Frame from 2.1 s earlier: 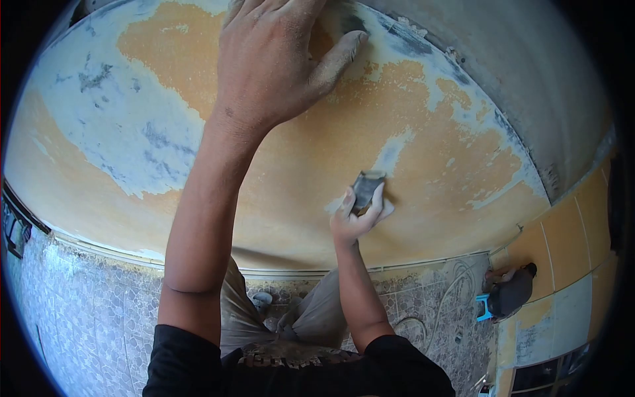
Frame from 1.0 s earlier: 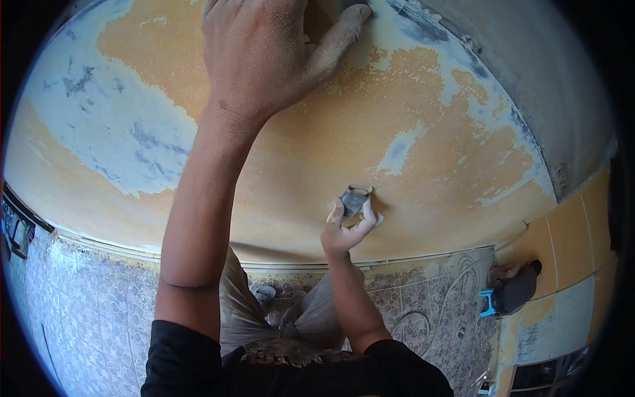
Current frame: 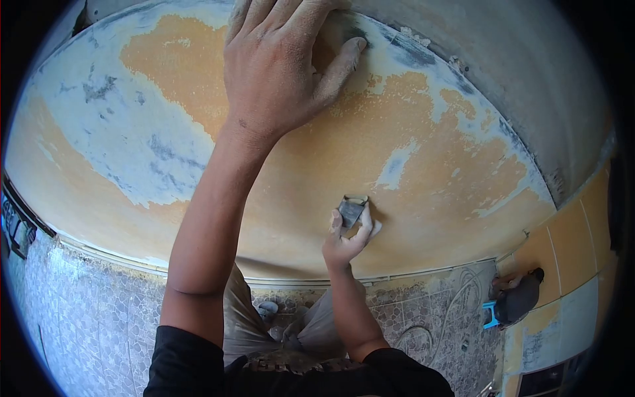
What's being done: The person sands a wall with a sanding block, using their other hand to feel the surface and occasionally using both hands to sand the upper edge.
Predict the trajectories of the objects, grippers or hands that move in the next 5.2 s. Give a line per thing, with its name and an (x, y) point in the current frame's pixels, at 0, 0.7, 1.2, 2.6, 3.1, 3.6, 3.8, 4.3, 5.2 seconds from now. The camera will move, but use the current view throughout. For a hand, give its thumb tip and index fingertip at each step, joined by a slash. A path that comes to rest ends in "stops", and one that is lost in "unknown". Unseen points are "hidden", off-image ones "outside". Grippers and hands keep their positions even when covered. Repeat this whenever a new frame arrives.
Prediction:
sanding block wrapped in gray sandpaper: (349, 213) (405, 159) (371, 248) (366, 265) (375, 201) (372, 198) (375, 205) (377, 211) (364, 192)
left hand: (353, 36)/(346, 2) (350, 39)/(346, 7) (350, 112)/(343, 56) (288, 242)/(290, 207) (330, 139)/(343, 79) (385, 48)/(373, 12) (384, 42)/(371, 15) (388, 52)/(373, 20) (383, 53)/(372, 16)
right hand: (339, 206)/(372, 199) (375, 163)/(413, 156) (369, 246)/(382, 237) (388, 257)/(367, 239) (376, 200)/(387, 190) (372, 202)/(384, 188) (374, 207)/(384, 194) (372, 209)/(382, 197) (365, 196)/(372, 183)

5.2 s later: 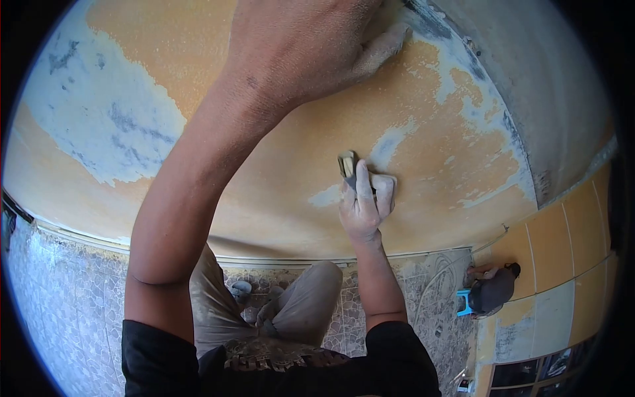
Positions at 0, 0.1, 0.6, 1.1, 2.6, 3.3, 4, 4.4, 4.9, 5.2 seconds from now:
sanding block wrapped in gray sandpaper: (349, 173) (361, 196) (344, 198) (336, 205) (372, 183) (336, 199) (382, 175) (357, 186) (364, 181) (340, 209)
left hand: (396, 15)/outside (395, 13)/outside (400, 32)/outside (399, 35)/outside (393, 32)/outside (396, 34)/outside (395, 33)/outside stops
right hand: (350, 177)/(361, 164) (356, 193)/(367, 184) (339, 194)/(355, 184) (328, 197)/(355, 190) (359, 178)/(393, 173) (328, 193)/(361, 187) (363, 176)/(402, 170) (346, 185)/(377, 177) (351, 183)/(383, 176) (335, 200)/(361, 194)

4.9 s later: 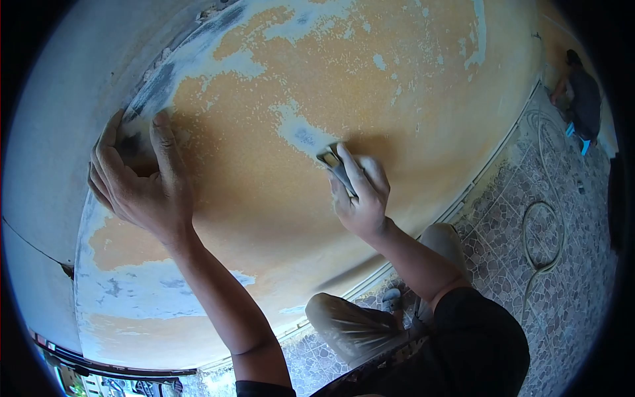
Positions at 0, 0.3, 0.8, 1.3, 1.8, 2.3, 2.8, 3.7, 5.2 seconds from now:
sanding block wrapped in gray sandpaper: (337, 169) (359, 199) (371, 192) (364, 186) (351, 179) (346, 154) (325, 150) (317, 171) (390, 195)
left hand: (168, 115)/(124, 115) (166, 116)/(124, 115) (164, 116)/(123, 115) (165, 117)/(124, 116) (164, 116)/(123, 114) (165, 117)/(124, 115) (165, 116)/(124, 115) (165, 115)/(126, 114) (194, 129)/(129, 116)
right hand: (335, 178)/(342, 150) (352, 194)/(360, 173) (364, 186)/(374, 165) (358, 188)/(364, 166) (353, 182)/(354, 159) (345, 164)/(350, 135) (333, 163)/(333, 133) (328, 175)/(321, 152) (383, 196)/(397, 168)

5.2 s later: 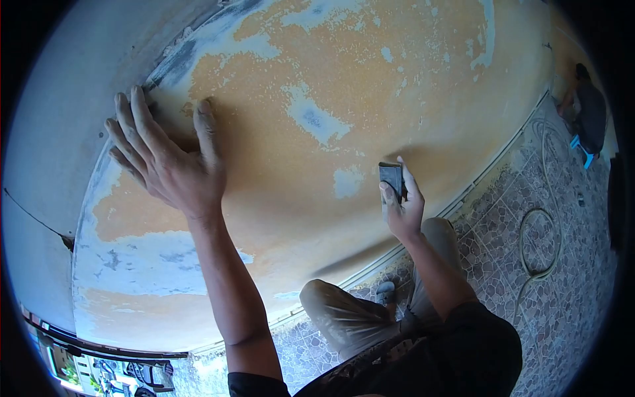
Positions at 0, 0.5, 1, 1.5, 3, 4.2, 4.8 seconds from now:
sanding block wrapped in gray sandpaper: (391, 184) (401, 195) (374, 136) (358, 160) (328, 149) (364, 179) (353, 173)
left hand: (210, 102)/(148, 87) (353, 199)/(346, 162) (181, 129)/(124, 104) (157, 108)/(125, 106) (141, 118)/(112, 122) (145, 120)/(112, 122) (146, 117)/(115, 118)
right hand: (384, 183)/(399, 158) (398, 183)/(412, 163) (369, 135)/(388, 110) (349, 161)/(365, 145) (322, 153)/(323, 141) (356, 174)/(360, 167) (342, 173)/(355, 163)

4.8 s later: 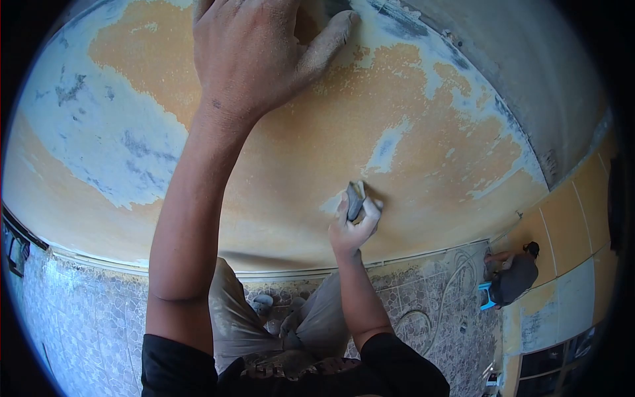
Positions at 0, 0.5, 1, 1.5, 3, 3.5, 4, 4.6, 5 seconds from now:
sanding block wrapped in gray sandpaper: (354, 201) (374, 188) (390, 176) (400, 168) (405, 159) (397, 165) (393, 172) (344, 215) (358, 199)
right hand: (344, 194)/(364, 196) (357, 184)/(378, 184) (372, 172)/(394, 174) (381, 166)/(411, 165) (385, 157)/(423, 150) (376, 164)/(412, 155) (380, 169)/(415, 162) (341, 204)/(370, 196) (354, 187)/(388, 178)

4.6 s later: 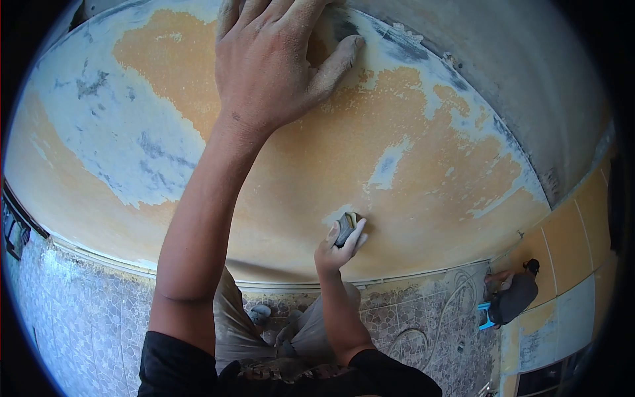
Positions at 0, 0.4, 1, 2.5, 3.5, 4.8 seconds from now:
sanding block wrapped in gray sandpaper: (345, 229) (360, 214) (346, 220) (359, 198) (359, 278) (335, 203)
left hand: (350, 35)/outside (348, 36)/outside (349, 33)/outside (357, 40)/outside (365, 253)/(359, 208) (336, 201)/(338, 190)
right hand: (343, 218)/(371, 212) (356, 201)/(389, 195) (340, 207)/(369, 197) (346, 190)/(379, 178) (374, 264)/(353, 238) (444, 84)/(466, 79)

